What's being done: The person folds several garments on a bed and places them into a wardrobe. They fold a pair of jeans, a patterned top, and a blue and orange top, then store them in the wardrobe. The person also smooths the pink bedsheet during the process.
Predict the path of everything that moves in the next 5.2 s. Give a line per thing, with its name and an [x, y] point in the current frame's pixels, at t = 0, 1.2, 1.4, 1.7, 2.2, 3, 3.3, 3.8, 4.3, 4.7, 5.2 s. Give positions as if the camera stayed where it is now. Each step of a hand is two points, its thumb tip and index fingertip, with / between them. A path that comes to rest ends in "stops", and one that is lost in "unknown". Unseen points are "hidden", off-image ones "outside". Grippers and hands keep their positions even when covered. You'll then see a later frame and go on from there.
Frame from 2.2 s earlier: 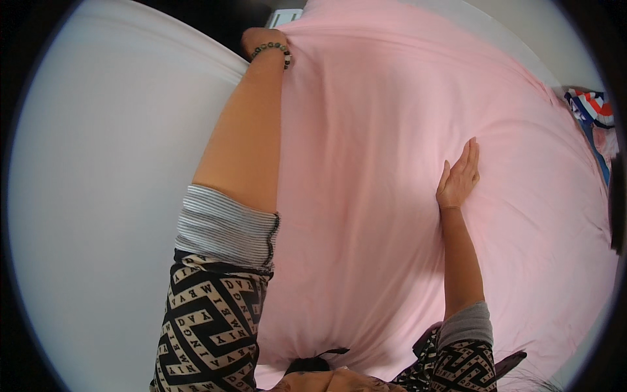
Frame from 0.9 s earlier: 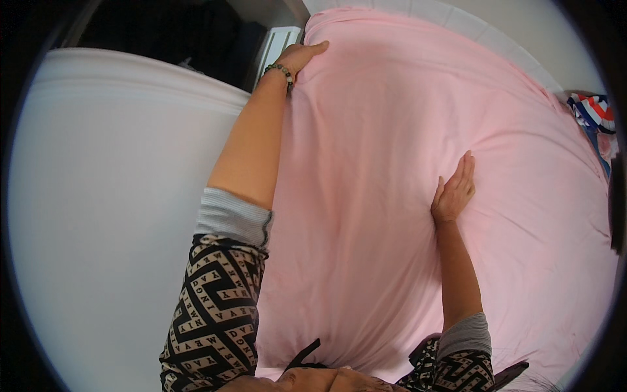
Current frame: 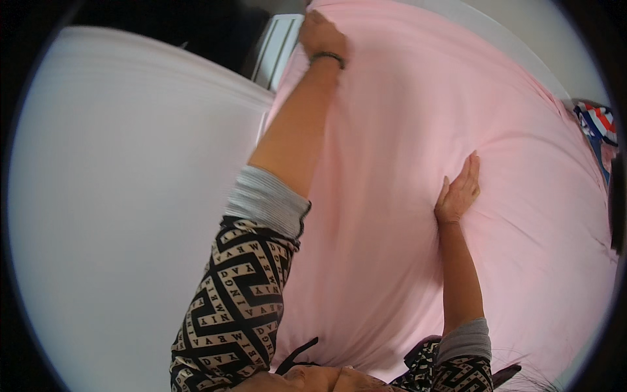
pink bedsheet: [411, 186] [389, 207] [391, 208] [387, 215] [377, 235] [367, 288] [367, 278] [360, 287] [383, 267] [385, 255] [358, 305]
left hand: [338, 26]/[314, 12] [304, 176]/[274, 162] [293, 183]/[276, 183] [291, 236]/[259, 216] [283, 256]/[258, 243] [271, 300]/[245, 288] [276, 298]/[250, 287] [272, 294]/[249, 283] [262, 315]/[242, 307] [258, 320]/[250, 318] [258, 314]/[254, 314]
right hand: [447, 176]/[470, 157] [453, 172]/[473, 153] [453, 171]/[472, 152] [452, 171]/[472, 152] [453, 165]/[472, 149] [395, 298]/[411, 287] stops

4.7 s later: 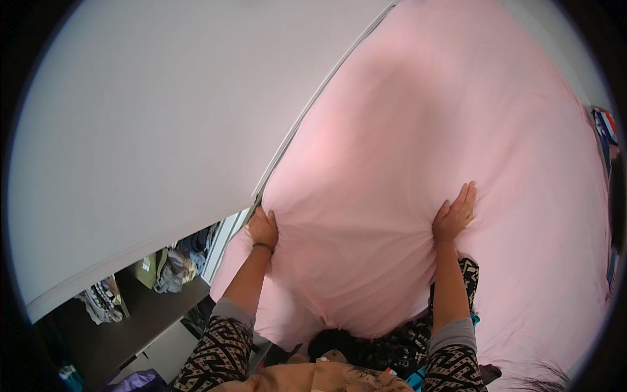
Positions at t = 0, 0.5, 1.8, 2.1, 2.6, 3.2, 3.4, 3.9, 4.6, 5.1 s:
pink bedsheet: [431, 171] [416, 197] [417, 208] [409, 216] [407, 218] [413, 214] [414, 208] [421, 220] [419, 248] [419, 248]
left hand: [272, 211]/[261, 209] [278, 201]/[270, 204] [236, 258]/[244, 263] [233, 270]/[238, 274] [239, 269]/[238, 272] [243, 280]/[242, 281] [235, 269]/[239, 272] [214, 309]/[205, 300] [129, 334]/[118, 337] [141, 311]/[139, 312]
right hand: [449, 199]/[467, 184] [454, 195]/[470, 181] [257, 227]/[266, 219] [250, 242]/[247, 229] [251, 242]/[267, 235] [259, 235]/[273, 230] [255, 235]/[268, 228] [236, 235]/[240, 224] [74, 184]/[101, 176] [266, 293]/[281, 289]

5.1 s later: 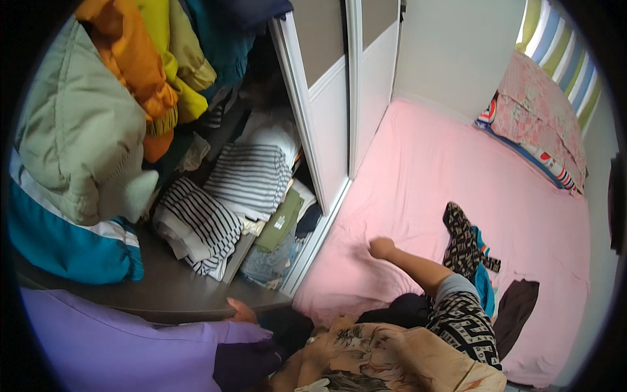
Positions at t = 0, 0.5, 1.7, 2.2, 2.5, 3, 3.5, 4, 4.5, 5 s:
left hand: [228, 296]/[214, 307] [233, 295]/[211, 305] [235, 308]/[216, 317] [277, 350]/[257, 340] [307, 383]/[295, 374] outside/[335, 388] outside/[355, 388] [325, 391]/[325, 390] outside [298, 376]/[297, 377]
right hand: [366, 246]/[372, 246] [373, 330]/[379, 329] [344, 208]/[349, 208] [379, 359]/[383, 366] [388, 354]/[384, 368] [441, 374]/[434, 379] [463, 387]/[456, 390] [446, 391]/outside [418, 385]/[417, 389] [413, 352]/[416, 353]

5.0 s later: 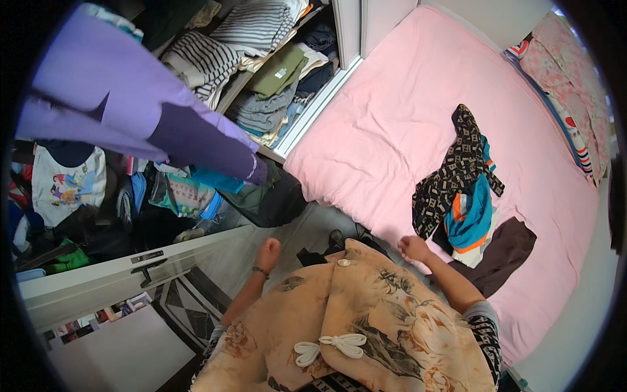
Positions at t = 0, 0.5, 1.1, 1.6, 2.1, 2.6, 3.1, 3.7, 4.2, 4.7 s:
black and beige patterned garment: [453, 171] [453, 171] [453, 171] [453, 171] [453, 171] [453, 171] [453, 171] [454, 167] [436, 182] [384, 216]
left hand: [277, 242]/[276, 244] [221, 136]/[208, 134] [197, 155]/[178, 166] [206, 159]/[200, 149] [204, 158]/[184, 163] [209, 131]/[176, 142] [284, 196]/[275, 183] [317, 232]/[318, 223] [344, 180]/[354, 187] [347, 207]/[352, 214]
right hand: [399, 244]/[402, 247] [350, 123]/[347, 132] [318, 73]/[316, 79] [319, 71]/[319, 72] [318, 70]/[330, 72] [316, 93]/[320, 81] [476, 226]/[485, 226] [441, 173]/[444, 174] [394, 214]/[399, 218] [434, 197]/[425, 199]

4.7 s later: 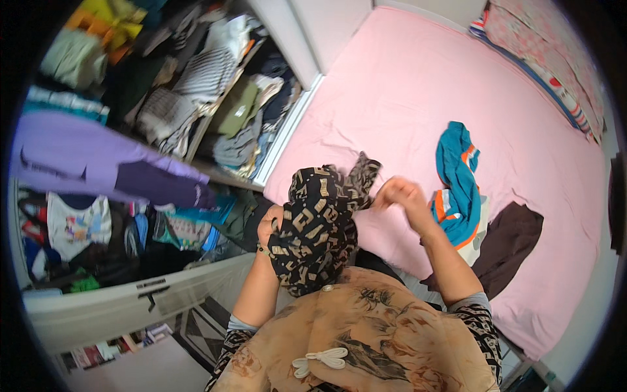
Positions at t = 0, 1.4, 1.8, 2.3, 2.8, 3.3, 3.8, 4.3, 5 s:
black and beige patterned garment: [313, 227] [274, 346] [246, 346] [249, 350] [272, 360] [225, 366] [237, 339] [269, 332] [275, 311]
left hand: [277, 223]/[283, 229] [273, 338]/[261, 304] [189, 344]/[183, 323] [198, 338]/[182, 316] [244, 353]/[227, 328] [172, 335]/[178, 333] [180, 345]/[175, 332] [215, 329]/[217, 330] [237, 312]/[254, 316]
right hand: [377, 200]/[372, 203] [269, 352]/[256, 336] [266, 298]/[260, 290] [270, 318]/[268, 311] [263, 332]/[261, 325] [300, 296]/[300, 296] [274, 303]/[267, 281] [283, 257]/[288, 254] [262, 275]/[273, 277]

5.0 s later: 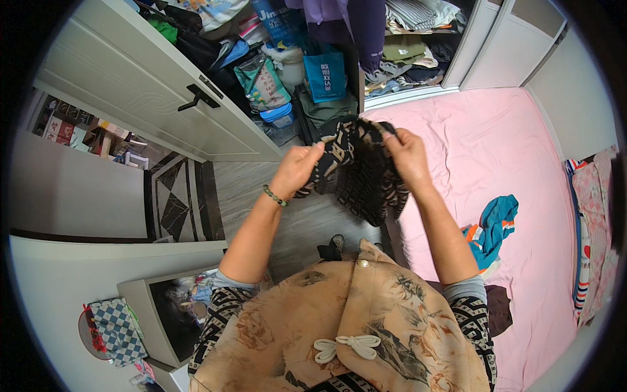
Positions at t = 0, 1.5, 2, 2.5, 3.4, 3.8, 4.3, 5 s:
black and beige patterned garment: [362, 169] [338, 144] [269, 139] [247, 144] [279, 139] [295, 103] [319, 131] [398, 248]
left hand: [320, 146]/[323, 164] [313, 111]/[319, 94] [193, 81]/[202, 62] [139, 94]/[150, 90] [167, 91]/[168, 74] [173, 97]/[175, 84] [214, 122]/[217, 103] [347, 327]/[373, 313]
right hand: [383, 134]/[384, 145] [370, 151]/[372, 134] [322, 155]/[322, 139] [298, 206]/[291, 191] [359, 138]/[359, 134] [412, 75]/[410, 69] [439, 108]/[437, 105] [478, 202]/[475, 203]

